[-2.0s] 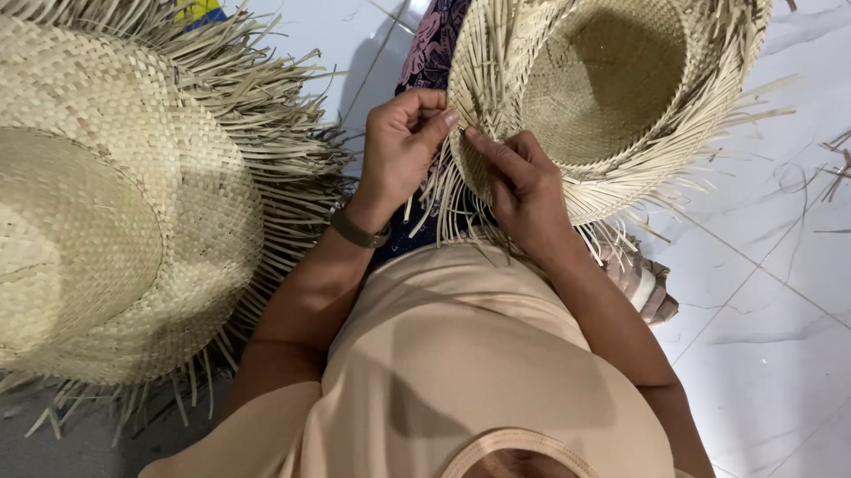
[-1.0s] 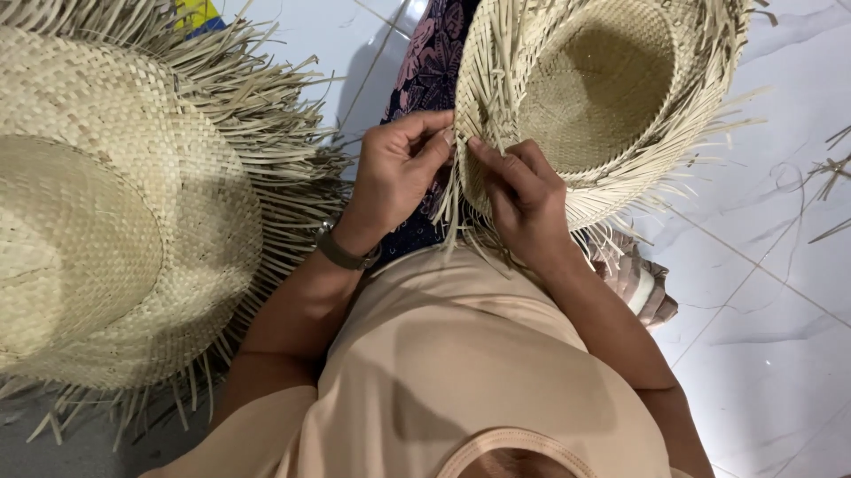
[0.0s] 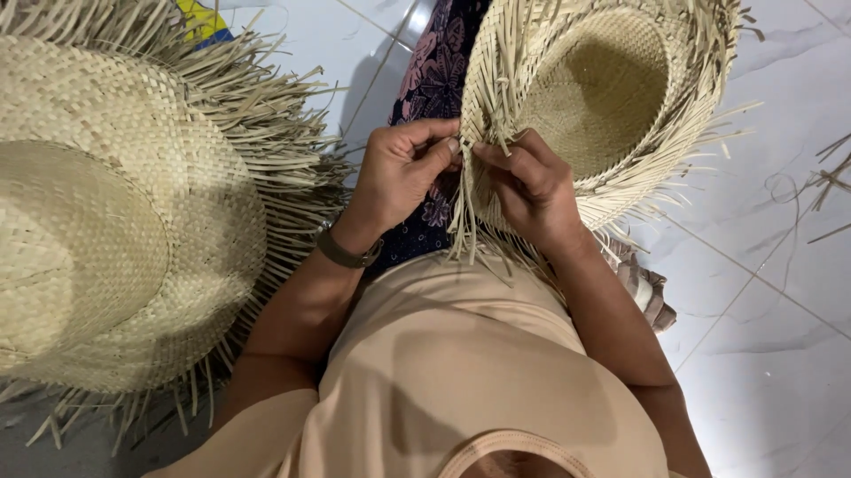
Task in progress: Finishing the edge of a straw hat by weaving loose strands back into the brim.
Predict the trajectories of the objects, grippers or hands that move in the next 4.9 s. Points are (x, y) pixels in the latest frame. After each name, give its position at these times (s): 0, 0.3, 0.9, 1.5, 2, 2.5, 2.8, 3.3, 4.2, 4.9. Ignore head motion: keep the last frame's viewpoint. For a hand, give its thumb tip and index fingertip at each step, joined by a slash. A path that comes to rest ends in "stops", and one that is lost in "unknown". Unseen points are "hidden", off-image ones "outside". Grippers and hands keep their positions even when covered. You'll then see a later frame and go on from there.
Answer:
left hand: (452, 147)/(458, 122) (446, 152)/(453, 94) (443, 134)/(463, 114) (447, 149)/(451, 142) (447, 128)/(451, 121) (457, 131)/(449, 120) (454, 120)/(445, 102) (473, 128)/(435, 177) (440, 106)/(439, 123) (443, 139)/(447, 115)
right hand: (492, 162)/(477, 147) (480, 160)/(483, 154) (480, 163)/(478, 158) (479, 157)/(480, 148) (476, 159)/(476, 148) (471, 162)/(473, 152) (468, 161)/(464, 146) (452, 161)/(451, 156) (495, 202)/(465, 159) (494, 174)/(470, 149)

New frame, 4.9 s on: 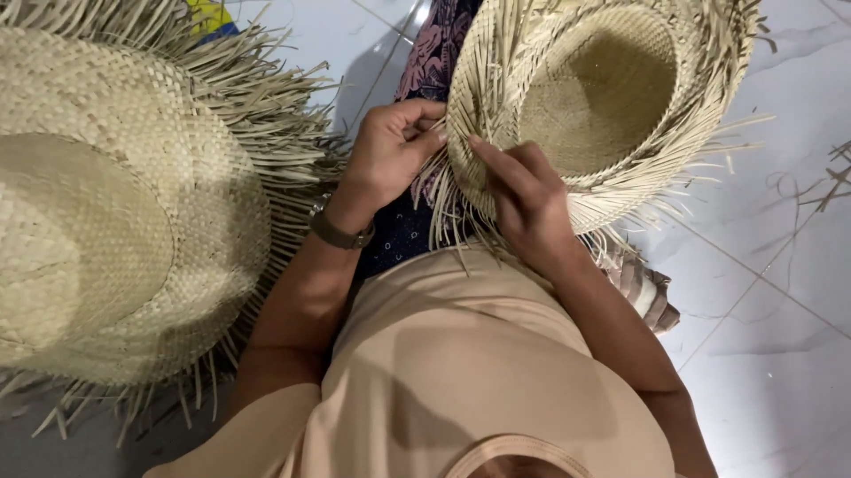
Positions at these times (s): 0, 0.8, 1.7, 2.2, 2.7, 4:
small woven straw hat: (598, 93) (604, 90) (607, 96) stops
left hand: (445, 134)/(449, 109) (461, 124)/(462, 113) (456, 137)/(470, 122) (437, 268)/(431, 274) (439, 136)/(453, 130) (451, 122)/(449, 114)
right hand: (497, 171)/(473, 144) (495, 172)/(473, 139) (495, 163)/(476, 142) (471, 150)/(469, 150) (468, 151)/(464, 134) (475, 154)/(472, 140)

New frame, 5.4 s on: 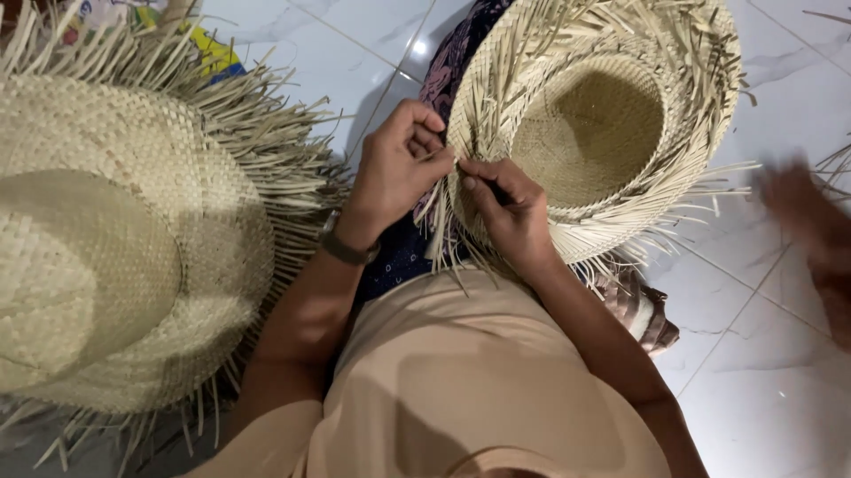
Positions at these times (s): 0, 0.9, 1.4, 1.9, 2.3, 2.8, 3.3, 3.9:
small woven straw hat: (590, 123) (588, 133) (597, 139) (594, 132) (592, 124) (589, 130) (591, 132) (583, 129)
left hand: (452, 148)/(440, 126) (447, 146)/(445, 151) (443, 146)/(447, 151) (441, 145)/(442, 156) (444, 142)/(447, 149) (438, 147)/(444, 157) (447, 162)/(453, 147) (457, 154)/(454, 142)
right hand: (465, 182)/(463, 167) (457, 182)/(452, 168) (467, 191)/(454, 166) (499, 238)/(471, 195) (513, 244)/(486, 205) (546, 222)/(540, 194) (485, 204)/(465, 175) (485, 204)/(464, 169)

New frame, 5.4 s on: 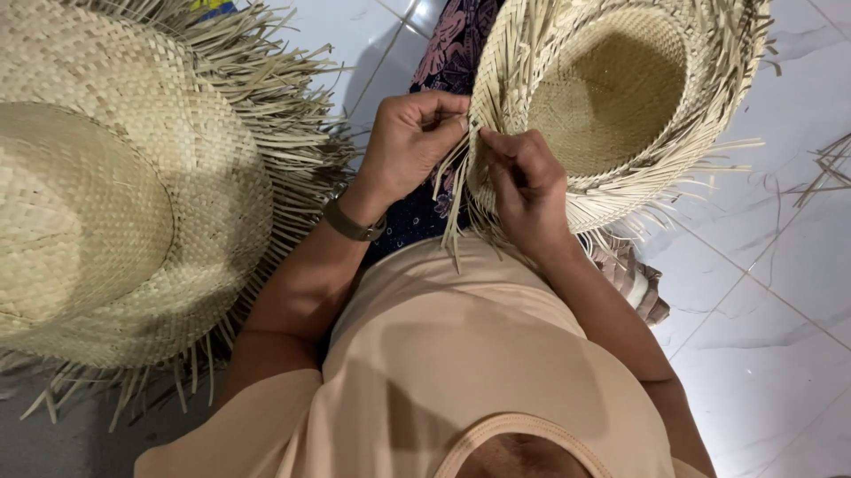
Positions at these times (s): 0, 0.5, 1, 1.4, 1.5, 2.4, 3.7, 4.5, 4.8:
left hand: (465, 127)/(475, 107) (453, 115)/(459, 54) (461, 197)/(502, 175) (431, 108)/(461, 79) (442, 116)/(468, 88) (462, 128)/(462, 123) (462, 120)/(461, 112) (464, 116)/(461, 106) (464, 109)/(460, 101)
right hand: (488, 157)/(484, 146) (485, 139)/(478, 125) (472, 153)/(478, 138) (486, 143)/(487, 140) (484, 143)/(488, 142) (487, 143)/(491, 139) (485, 149)/(485, 142) (484, 147)/(485, 134) (481, 150)/(481, 136)

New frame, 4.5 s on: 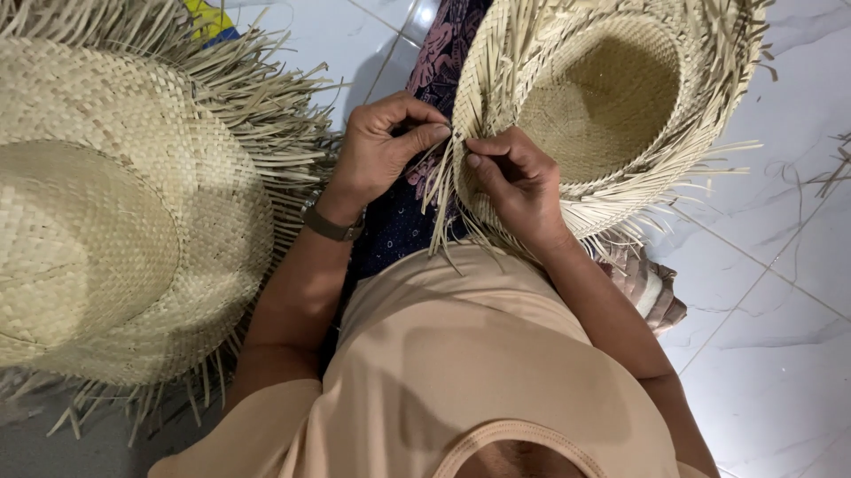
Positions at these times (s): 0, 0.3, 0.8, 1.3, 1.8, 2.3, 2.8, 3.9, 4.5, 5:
small woven straw hat: (605, 97) (603, 98) (599, 94) (596, 91) (595, 85) (589, 89) (582, 87) (586, 88) (588, 83) (593, 90)
left hand: (448, 131)/(444, 122) (448, 124)/(444, 116) (448, 126)/(449, 123) (458, 132)/(442, 100) (391, 113)/(403, 145) (445, 114)/(444, 127) (424, 114)/(435, 128) (425, 110)/(434, 126) (434, 120)/(433, 120) (440, 122)/(438, 107)
right hand: (471, 160)/(471, 148) (468, 163)/(467, 149) (472, 160)/(474, 144) (465, 161)/(464, 156) (466, 152)/(462, 130) (458, 146)/(454, 126) (466, 172)/(438, 128) (500, 211)/(466, 174) (543, 180)/(548, 150) (481, 172)/(459, 141)

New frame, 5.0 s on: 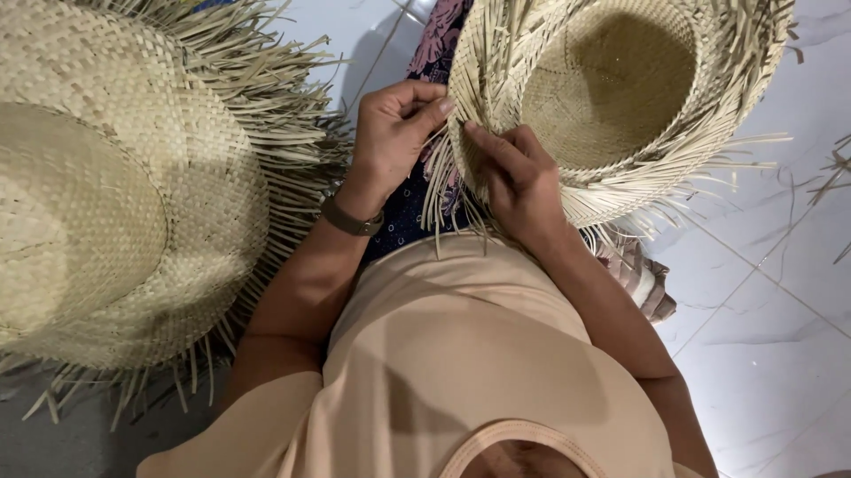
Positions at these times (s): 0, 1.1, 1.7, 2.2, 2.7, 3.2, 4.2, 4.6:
small woven straw hat: (612, 82) (614, 81) (617, 83) (621, 83) (620, 88) stops
left hand: (449, 108)/(448, 92) (446, 120)/(454, 101) (446, 119)/(453, 101) (448, 118)/(457, 102) (446, 169)/(471, 122) (453, 119)/(469, 108) (460, 151)/(460, 144) (448, 118)/(451, 116)
right hand: (489, 162)/(469, 128) (485, 161)/(465, 130) (484, 151)/(466, 130) (485, 149)/(469, 130) (476, 146)/(474, 149) (475, 146)/(475, 144) stops

